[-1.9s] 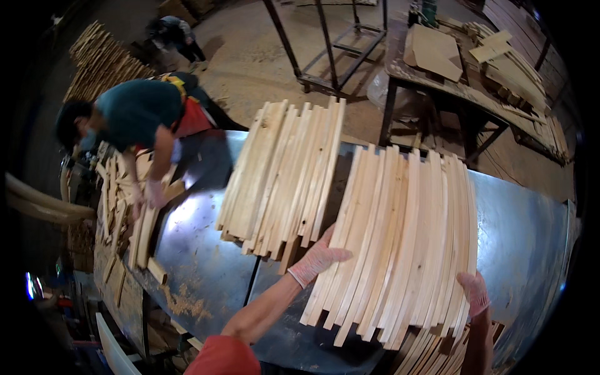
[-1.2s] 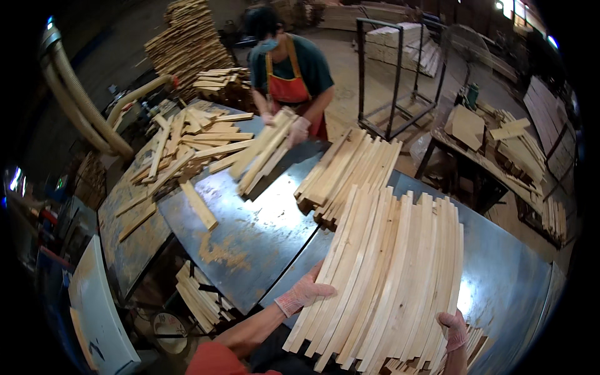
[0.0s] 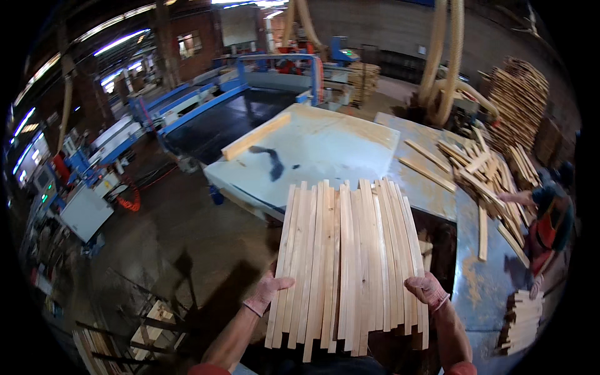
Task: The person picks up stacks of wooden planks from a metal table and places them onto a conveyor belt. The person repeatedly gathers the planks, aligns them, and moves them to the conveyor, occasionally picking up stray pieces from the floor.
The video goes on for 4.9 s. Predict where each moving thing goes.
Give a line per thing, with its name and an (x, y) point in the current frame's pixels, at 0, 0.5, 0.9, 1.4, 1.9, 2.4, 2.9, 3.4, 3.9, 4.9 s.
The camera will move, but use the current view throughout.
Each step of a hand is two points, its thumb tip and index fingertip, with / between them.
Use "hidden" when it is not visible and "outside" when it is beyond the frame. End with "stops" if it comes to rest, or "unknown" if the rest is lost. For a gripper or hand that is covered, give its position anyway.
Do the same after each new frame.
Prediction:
stack of wooden planks: (347, 267) (311, 195) (291, 165) (243, 136) (222, 138) (215, 134) (216, 129) (213, 127) stops
single wooden plank: hidden hidden hidden hidden hidden hidden hidden (225, 124) (229, 123) (233, 137)
single wooden plank: hidden hidden hidden hidden (228, 134) (226, 129) (225, 129) (225, 133) (226, 135) (285, 157)
small bunch of wooden planks: (256, 136) (256, 136) (258, 139) (230, 124) (208, 113) (198, 113) (198, 109) (195, 108) (195, 108) hidden
left hand: (294, 280)/(294, 261) (274, 180)/(275, 176) (262, 146)/(254, 136) (222, 130)/(223, 126) (194, 127)/(193, 122) (193, 128)/(187, 126) (202, 130)/(198, 126) (216, 136)/(217, 129) (217, 139)/(221, 130) (221, 149)/(219, 149)
right hand: (410, 280)/(405, 273) (356, 209)/(356, 205) (324, 179)/(329, 177) (254, 148)/(256, 149) (217, 132)/(228, 140) (214, 130)/(224, 139) (217, 132)/(223, 137) (219, 133)/(224, 140) (224, 137)/(226, 138) (304, 174)/(311, 173)

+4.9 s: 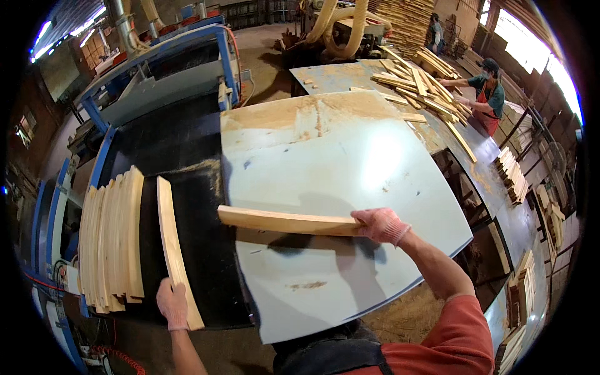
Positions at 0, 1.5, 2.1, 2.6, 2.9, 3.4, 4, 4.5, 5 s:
single wooden plank: (172, 251) (178, 254) (182, 249) (188, 252) (154, 274) (113, 315) (118, 281) (221, 263) (290, 240)
single wooden plank: (292, 223) (411, 140) (302, 100) (262, 163) (193, 216) (141, 226) (139, 217) stops
left hand: (179, 287)/(174, 286) (196, 306)/(188, 308) (207, 313)/(192, 307) (209, 304)/(202, 307) (176, 314)/(181, 310) (126, 337)/(137, 326) (130, 304)/(138, 299) (215, 276)/(238, 268) (291, 257)/(288, 247)
right hand: (356, 230)/(361, 221) (407, 155)/(408, 161) (304, 109)/(304, 116) (280, 185)/(277, 186) (209, 240)/(211, 233) (140, 250)/(151, 242) (164, 301)/(170, 311) (261, 321)/(248, 328) (326, 284)/(300, 291)

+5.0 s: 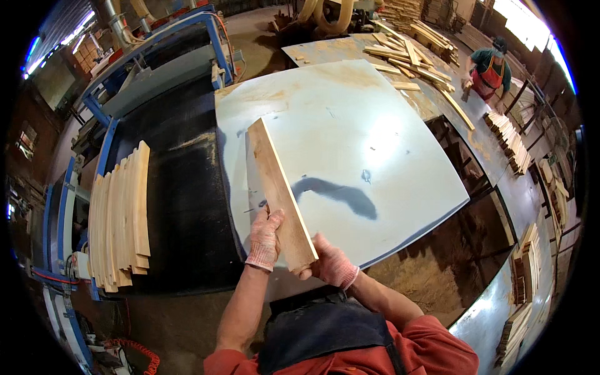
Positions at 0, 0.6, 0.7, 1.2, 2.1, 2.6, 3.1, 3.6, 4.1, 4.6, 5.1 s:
single wooden plank: (280, 194) (339, 166) (351, 170) (340, 55) stops
left hand: (281, 210)/(280, 203) (333, 189)/(327, 177) (321, 200)/(317, 188) (322, 206)/(318, 194) (340, 209)/(339, 198) (452, 251)/(449, 246) (401, 257)/(396, 256) (467, 212)/(467, 212) (499, 184)/(495, 184) (503, 157)/(495, 147) (498, 146)/(495, 142)
right hand: (315, 236)/(292, 245) (365, 218)/(345, 221) (369, 232)/(358, 228) (331, 108)/(333, 112) (413, 272)/(409, 273) (446, 300)/(447, 304) (472, 283)/(473, 287) (501, 248)/(503, 251) (512, 212)/(513, 214) (518, 189)/(516, 193) (521, 171)/(521, 177)

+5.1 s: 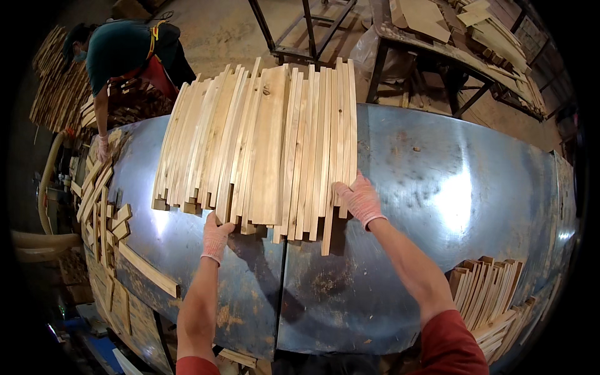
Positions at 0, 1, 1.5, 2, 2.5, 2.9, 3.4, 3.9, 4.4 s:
stack of wooden planks: (291, 150) (314, 187) (324, 288) (328, 313) (331, 310) (324, 308) stops
wide wooden plank with a knot: (268, 145) (291, 188) (310, 303) (309, 336) (321, 335) (343, 354) (470, 310) (477, 319) (461, 318)
left hand: (232, 224)/(225, 215) (272, 274)/(254, 242) (285, 354)/(267, 331) (282, 367)/(269, 343) (279, 370)/(269, 355) outside/(326, 358) (432, 342)/(430, 331) (465, 335)/(458, 323) (335, 365)/(329, 353)
right hand: (340, 185)/(356, 172) (367, 196)/(379, 195) (379, 307)/(386, 301) (344, 348)/(369, 337) (309, 358)/(327, 338) outside/(344, 361) (439, 369)/(446, 363) (448, 354)/(446, 351) outside/(384, 371)

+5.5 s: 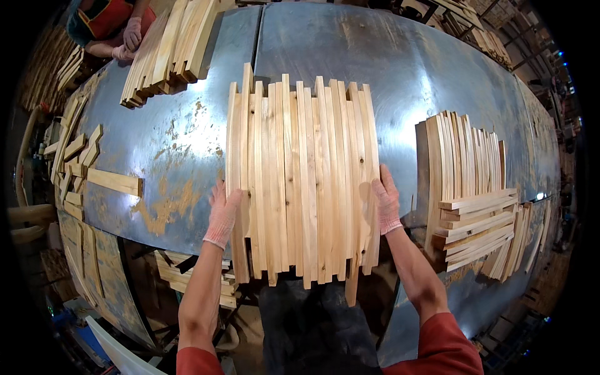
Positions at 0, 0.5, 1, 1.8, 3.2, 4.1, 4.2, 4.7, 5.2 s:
stack of wooden planks: (302, 181) (311, 187) (315, 218) outside hidden hidden hidden outside hidden
left hand: (238, 190)/(224, 180) (250, 206)/(251, 197) (269, 256)/(264, 233) outside outside outside outside stops
right hand: (376, 178)/(381, 166) (376, 186)/(371, 179) (397, 206)/(384, 206) (187, 334)/(187, 297) outside outside stops

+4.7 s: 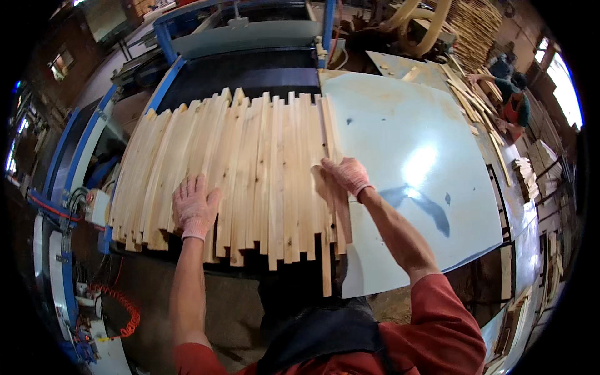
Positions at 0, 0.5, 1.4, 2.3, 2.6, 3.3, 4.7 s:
stack of wooden planks: (277, 176) (303, 177) (143, 127) (143, 127) (143, 127) (143, 127) hidden
pair of wooden planks: (336, 171) (333, 171) (364, 163) (364, 176) stops
left hand: (215, 191)/(198, 175) (206, 191)/(193, 173) (115, 210)/(94, 201) (137, 259)/(147, 255) (214, 300)/(216, 301) (219, 297)/(220, 297) (348, 298)/(338, 295)
right hand: (323, 161)/(338, 172) (327, 161)/(336, 166) (336, 164)/(349, 154) (332, 156)/(347, 150) (334, 175)/(350, 163) (260, 272)/(262, 251) (344, 365)/(343, 364)

